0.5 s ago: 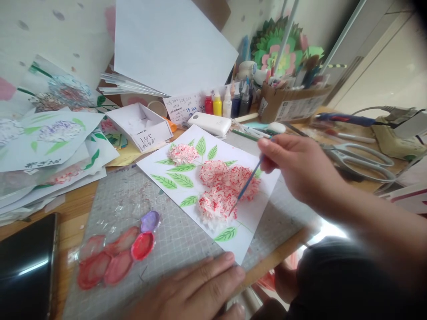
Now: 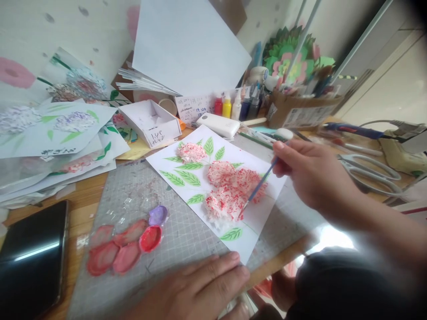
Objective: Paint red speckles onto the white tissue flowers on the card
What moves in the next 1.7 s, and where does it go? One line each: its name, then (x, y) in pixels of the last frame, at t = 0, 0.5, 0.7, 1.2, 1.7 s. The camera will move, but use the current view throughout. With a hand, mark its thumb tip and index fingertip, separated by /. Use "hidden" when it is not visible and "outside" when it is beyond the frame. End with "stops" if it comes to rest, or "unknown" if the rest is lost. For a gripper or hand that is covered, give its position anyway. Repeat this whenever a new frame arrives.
thin blue paintbrush: (261, 182) (259, 177) (229, 178) (135, 241) (149, 238)
right hand: (266, 144)/(275, 168) (274, 131)/(276, 159) (252, 147)/(254, 159) (135, 231)/(159, 237) (149, 229)/(160, 235)

